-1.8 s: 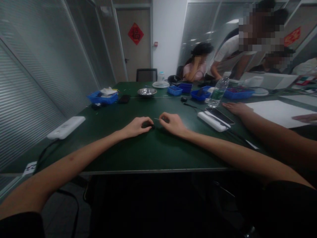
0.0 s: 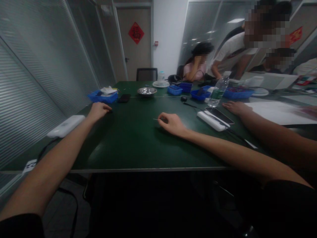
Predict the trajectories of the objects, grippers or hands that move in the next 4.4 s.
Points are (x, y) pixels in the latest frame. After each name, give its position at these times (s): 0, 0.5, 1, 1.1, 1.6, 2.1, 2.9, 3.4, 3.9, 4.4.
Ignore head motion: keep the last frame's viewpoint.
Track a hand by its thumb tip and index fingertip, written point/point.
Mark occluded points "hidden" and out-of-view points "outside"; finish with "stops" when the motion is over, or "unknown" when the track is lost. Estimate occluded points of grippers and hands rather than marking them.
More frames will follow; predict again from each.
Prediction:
thin metal pry tool: (156, 119) (156, 119) (156, 120) (155, 121) (153, 125) (153, 125) (155, 126) (154, 126) (155, 126) (156, 129)
small black plastic casing: (110, 110) (110, 111) (110, 111) (114, 111) (148, 126) stops
left hand: (110, 112)/(112, 111) (110, 111)/(110, 109) (111, 112)/(109, 111) (115, 112)/(113, 111) (147, 125)/(149, 124) stops
right hand: (159, 121)/(159, 120) (159, 121)/(159, 121) (159, 122)/(159, 121) (159, 122)/(158, 122) (157, 127)/(156, 125) (156, 128)/(155, 126) (160, 127)/(159, 127) (158, 128)/(157, 127) (159, 128)/(158, 128) (161, 131)/(161, 130)

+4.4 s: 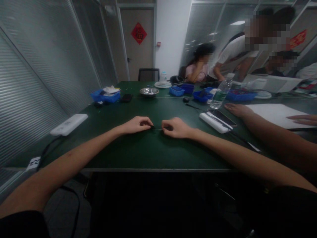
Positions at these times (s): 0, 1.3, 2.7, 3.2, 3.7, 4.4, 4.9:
small black plastic casing: (152, 128) (120, 111) (111, 111) (111, 110) (110, 110) hidden hidden
left hand: (151, 128)/(153, 126) (120, 112)/(120, 110) (112, 112)/(109, 112) (111, 111)/(110, 109) (108, 110)/(111, 108) (111, 112)/(109, 110) (110, 110)/(110, 107)

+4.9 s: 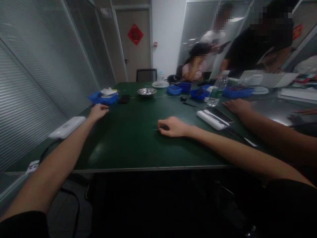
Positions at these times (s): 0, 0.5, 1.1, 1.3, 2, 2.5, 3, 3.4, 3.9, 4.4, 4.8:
thin metal pry tool: (157, 130) (156, 129) (154, 126) (154, 126) (154, 128) (154, 128) (157, 122) stops
small black plastic casing: hidden hidden (150, 128) (149, 128) (150, 129) (152, 130) (151, 128) (124, 105) (115, 110) stops
tiny green circuit board: hidden hidden hidden hidden hidden hidden hidden (144, 129) (144, 129) (144, 129) (148, 137)
left hand: (108, 111)/(108, 109) (112, 109)/(112, 108) (148, 130)/(151, 127) (148, 129)/(151, 127) (150, 131)/(151, 129) (152, 133)/(155, 129) (150, 131)/(152, 128) (125, 108)/(123, 105) (119, 112)/(118, 108) (147, 129)/(152, 130) (148, 136)/(149, 136)
right hand: (161, 132)/(161, 131) (161, 131)/(161, 131) (160, 130)/(158, 127) (161, 130)/(158, 127) (159, 131)/(157, 130) (157, 131)/(155, 130) (160, 124)/(160, 123) stops

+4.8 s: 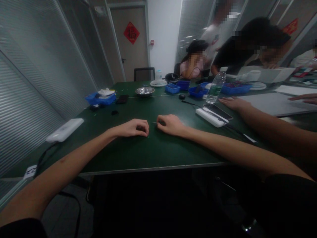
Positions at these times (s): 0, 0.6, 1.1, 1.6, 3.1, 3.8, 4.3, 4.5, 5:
small black plastic casing: (114, 112) (114, 112) (116, 112) (116, 112) (149, 129) stops
tiny green circuit board: (148, 137) hidden hidden hidden (149, 126) stops
left hand: (148, 136)/(148, 136) (116, 110)/(114, 108) (116, 112)/(115, 111) (116, 113)/(115, 111) (148, 130)/(150, 127) (148, 130)/(149, 127) (148, 130)/(149, 127) (148, 130)/(149, 125) (148, 130)/(152, 124)
right hand: (158, 125)/(158, 124) (158, 125)/(158, 124) (158, 125)/(158, 124) (158, 126)/(158, 124) (159, 128)/(158, 128) (157, 129)/(157, 128) (154, 129)/(153, 128) (155, 124)/(154, 124) (157, 122)/(157, 122)

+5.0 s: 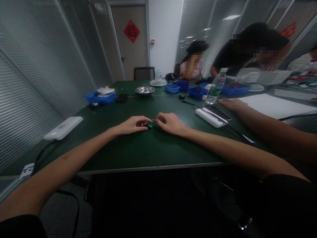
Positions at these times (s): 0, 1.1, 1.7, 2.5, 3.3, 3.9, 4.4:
thin metal pry tool: (155, 120) hidden (152, 123) (153, 125) (152, 126) (151, 125) (156, 114)
small black plastic casing: (150, 128) (150, 127) (150, 126) (149, 127) (150, 127) (150, 127) (151, 136)
tiny green circuit board: (150, 126) (150, 126) hidden hidden hidden (147, 138) hidden
left hand: (147, 129)/(152, 123) (147, 128)/(151, 126) (148, 127)/(150, 125) (147, 127)/(151, 126) (149, 130)/(153, 128) (149, 127)/(151, 125) (149, 139)/(149, 136)
right hand: (157, 121)/(157, 121) (154, 128)/(152, 126) (155, 127)/(153, 125) (156, 128)/(155, 127) (155, 129)/(153, 127) (155, 128)/(154, 127) (159, 116)/(159, 117)

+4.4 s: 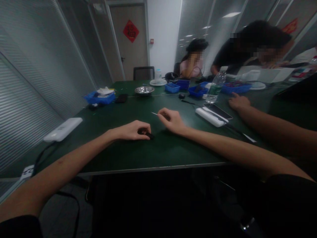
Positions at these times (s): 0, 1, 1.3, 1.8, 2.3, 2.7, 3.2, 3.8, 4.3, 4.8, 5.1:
thin metal pry tool: (156, 114) (154, 116) (154, 117) (153, 117) (153, 119) (152, 119) (152, 119) (152, 120) (152, 120) (150, 122) (151, 124)
small black plastic casing: (150, 136) (115, 113) (116, 112) (118, 110) (118, 111) (118, 111) (118, 112) (118, 110) (119, 113) (144, 124) (146, 124)
left hand: (149, 139)/(149, 137) (125, 117)/(127, 115) (122, 112)/(122, 111) (118, 108)/(118, 108) (119, 110)/(119, 110) (119, 109)/(119, 110) (119, 110)/(119, 111) (118, 110)/(118, 110) (121, 112)/(120, 111) (142, 123)/(145, 121) (144, 125)/(147, 123)
right hand: (158, 116)/(159, 117) (157, 119)/(157, 119) (157, 119)/(157, 119) (157, 120)/(157, 120) (157, 121)/(156, 121) (157, 121)/(156, 122) (156, 121)/(156, 122) (156, 122)/(156, 122) (156, 122)/(156, 123) (155, 126)/(153, 124) (156, 127)/(155, 126)

